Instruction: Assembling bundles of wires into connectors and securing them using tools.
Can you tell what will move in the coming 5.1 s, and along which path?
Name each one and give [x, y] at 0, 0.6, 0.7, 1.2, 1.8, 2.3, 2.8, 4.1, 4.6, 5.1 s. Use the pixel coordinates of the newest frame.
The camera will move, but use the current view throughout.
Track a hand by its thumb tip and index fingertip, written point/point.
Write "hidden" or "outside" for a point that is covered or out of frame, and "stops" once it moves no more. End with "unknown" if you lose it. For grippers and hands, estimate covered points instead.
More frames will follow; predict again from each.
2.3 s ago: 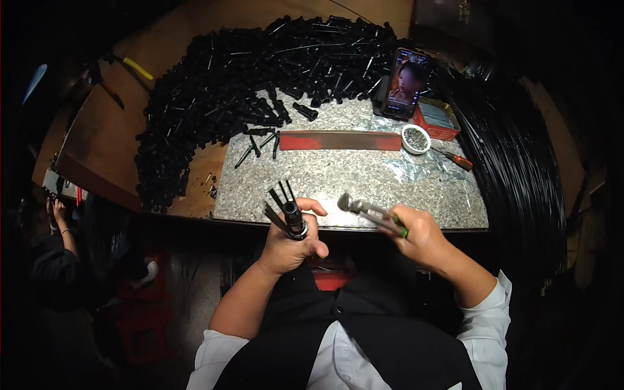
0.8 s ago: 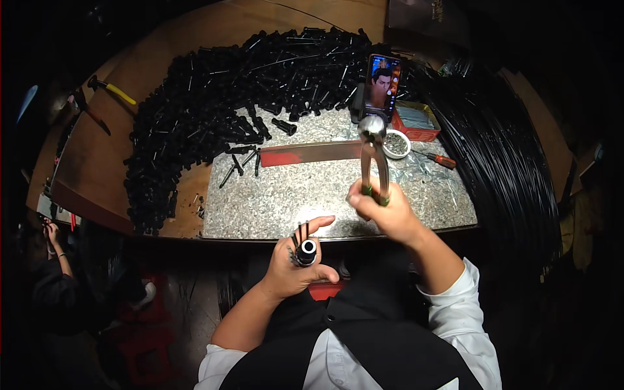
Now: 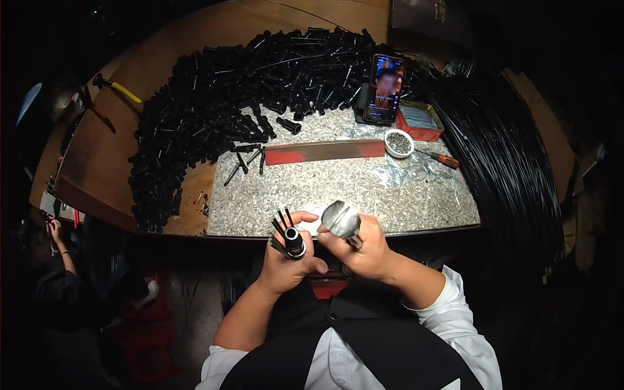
green-handled pincers: [346, 230] [326, 237] [325, 242] [328, 253] [294, 233] [315, 256] [327, 252] [343, 263] [356, 217] [383, 202]
black rib bundle with runner: [292, 240] [290, 240] [290, 240] [284, 242] [250, 240] [258, 240] [271, 241] [288, 253] [227, 219] [264, 245]
left hand: [326, 269]/[316, 242] [325, 274]/[310, 219] [327, 271]/[308, 213] [322, 273]/[305, 218] [281, 280]/[288, 221] [291, 274]/[300, 236] [315, 273]/[308, 234] [324, 272]/[318, 258] [263, 213]/[262, 222] [142, 203]/[160, 230]
right hand: [325, 238]/[327, 229] [310, 250]/[306, 243] [309, 249]/[309, 243] [307, 253]/[308, 248] [332, 269]/[325, 235] [365, 261]/[335, 228] [370, 259]/[341, 222] [383, 265]/[353, 244] [361, 240]/[355, 198] [329, 306]/[313, 278]

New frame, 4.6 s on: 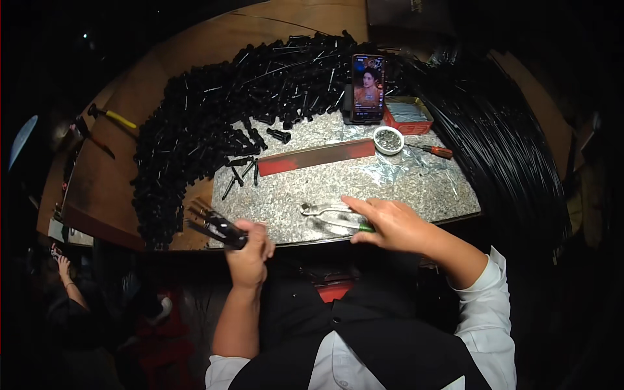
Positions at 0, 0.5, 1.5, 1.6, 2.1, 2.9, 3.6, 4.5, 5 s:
green-handled pincers: [343, 217] [382, 201] stops
black rib bundle with runner: [224, 230] [261, 253] [307, 253] [311, 253] [305, 230] [302, 217] [313, 208] [305, 212] [308, 210]
black plastic cap connector: hidden hidden hidden hidden hidden hidden [178, 191] [260, 163] [266, 162]
left hand: [258, 222]/[258, 230] [143, 222]/[163, 246] [271, 215]/[242, 173] [285, 222]/[270, 202] [295, 205]/[287, 202] [281, 172]/[289, 165] [177, 193]/[175, 187] [261, 174]/[259, 149] [267, 177]/[264, 149]
right hand: [357, 239]/[347, 199] [332, 307]/[314, 281] [308, 284]/[322, 273] [313, 292]/[322, 273] [296, 235]/[310, 227] [299, 200]/[292, 187] [308, 191]/[307, 181] [293, 197]/[292, 191] [294, 193]/[294, 189]

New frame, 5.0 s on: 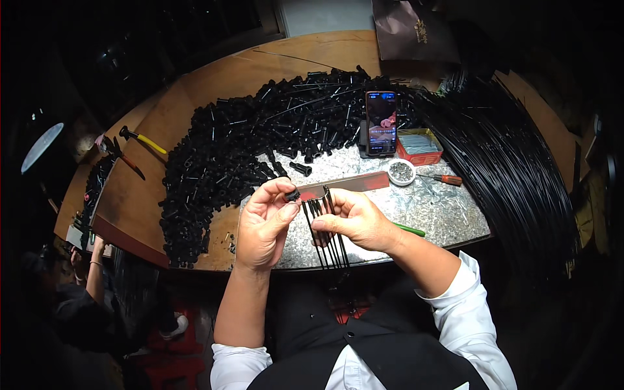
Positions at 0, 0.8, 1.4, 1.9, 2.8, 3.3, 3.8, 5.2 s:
green-handled pincers: [393, 228] [393, 228] [393, 228] [393, 228] [393, 228] [393, 228] [393, 228] [356, 234]
black rib bundle with runner: [328, 237] [323, 237] [320, 241] [321, 248] [309, 242] [307, 250] [293, 251] [304, 270]
black plastic cap connector: [293, 195] [300, 199] [308, 208] [308, 223] [287, 204] [287, 222] [291, 241] [302, 264]
left hand: [293, 208]/[291, 184] [300, 211]/[302, 193] [298, 214]/[303, 203] [299, 231]/[310, 212] [298, 215]/[291, 195] [305, 229]/[298, 213] [305, 239]/[294, 228] [337, 271]/[308, 251]
right hand: [316, 222]/[316, 218] [311, 221]/[316, 223] [314, 222]/[308, 226] [312, 243]/[308, 248] [300, 226]/[303, 231] [298, 238]/[316, 232] [343, 250]/[349, 229] [382, 225]/[385, 215]

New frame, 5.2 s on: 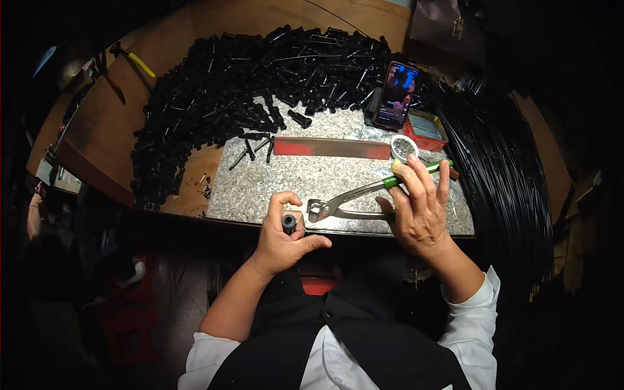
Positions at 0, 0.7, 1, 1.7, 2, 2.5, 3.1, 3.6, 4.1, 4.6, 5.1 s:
green-handled pincers: [369, 200] [361, 224] [344, 259] [347, 269] [346, 261] [349, 244] [344, 243] [390, 177] [391, 139] [389, 140] [401, 131]
black rib bundle with runner: [290, 230] [288, 231] [292, 241] [293, 238] [291, 235] [303, 237] [299, 234] [291, 234] stops
black plastic cap connector: [289, 223] [286, 227] [289, 236] [290, 234] [288, 231] [300, 233] [297, 230] [290, 231] stops
left hand: [326, 237]/[298, 209] [330, 238]/[307, 215] [321, 267]/[309, 228] [311, 277]/[312, 238] [316, 271]/[314, 233] [332, 272]/[321, 230] [331, 262]/[318, 224] [327, 254]/[308, 213] [325, 259]/[305, 213] [326, 257]/[306, 212] [330, 254]/[308, 209]
right hand: [386, 197]/[394, 187] [380, 228]/[391, 222] [361, 284]/[369, 268] [364, 295]/[360, 282] [364, 277]/[363, 273] [378, 265]/[362, 235] [359, 264]/[358, 248] [405, 191]/[405, 181] [405, 149]/[403, 148] stops

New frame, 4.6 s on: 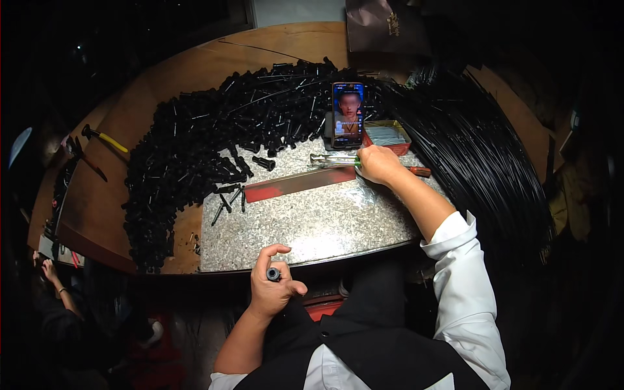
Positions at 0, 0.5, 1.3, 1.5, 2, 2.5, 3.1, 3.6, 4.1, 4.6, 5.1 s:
green-handled pincers: [346, 161] [351, 151] [323, 252] [323, 255] [320, 266] [319, 274] [285, 232] [305, 267] [315, 259] [325, 255] [328, 257]
black rib bundle with runner: [274, 277] [276, 274] [286, 269] [286, 268] [285, 267] [282, 269] [251, 279] [241, 275] [247, 276] [261, 274] [264, 276]
black plastic cap connector: [273, 274] [275, 271] [284, 266] [285, 266] [283, 264] [280, 267] [247, 275] [236, 273] [243, 273] [257, 271] [260, 273]
left hand: [310, 287]/[284, 250] [313, 283]/[285, 247] [323, 279]/[292, 237] [320, 277]/[291, 236] [318, 270]/[289, 236] [319, 269]/[283, 234] [281, 294]/[254, 240] [273, 280]/[247, 247] [277, 283]/[255, 245] [301, 279]/[263, 245] [304, 279]/[264, 248]
right hand: [365, 163]/[365, 161] [363, 166]/[366, 162] [299, 267]/[299, 260] [300, 269]/[299, 260] [300, 273]/[300, 258] [293, 267]/[295, 262] [273, 283]/[286, 263] [325, 272]/[293, 250] [330, 255]/[299, 246] [343, 254]/[304, 240] [348, 253]/[309, 242]

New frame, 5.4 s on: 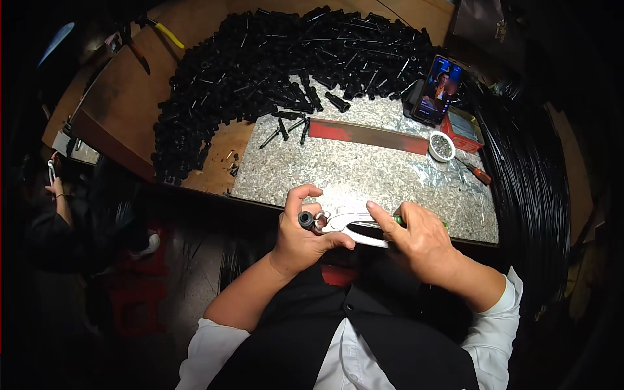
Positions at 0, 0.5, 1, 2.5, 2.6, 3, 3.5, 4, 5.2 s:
green-handled pincers: [369, 229] [372, 233] [367, 236] [351, 253] [352, 253] [385, 184] [404, 189] stops
black rib bundle with runner: [309, 224] [311, 230] [306, 230] [302, 233] [302, 233] [192, 211] hidden hidden hidden
black plastic cap connector: [306, 219] [309, 226] [303, 226] [298, 227] [298, 227] [171, 200] hidden hidden hidden
left hand: [356, 248]/[319, 192] [355, 254]/[321, 200] [351, 255]/[317, 200] [337, 241]/[323, 203] [337, 239]/[320, 199] [135, 206]/[183, 160] unknown
right hand: [393, 240]/[372, 207] [401, 237]/[377, 209] [398, 242]/[373, 211] [383, 268]/[358, 230] [379, 270]/[356, 231] [395, 207]/[406, 172] [533, 180]/[536, 171] [535, 192]/[545, 190] [546, 175]/[551, 180]

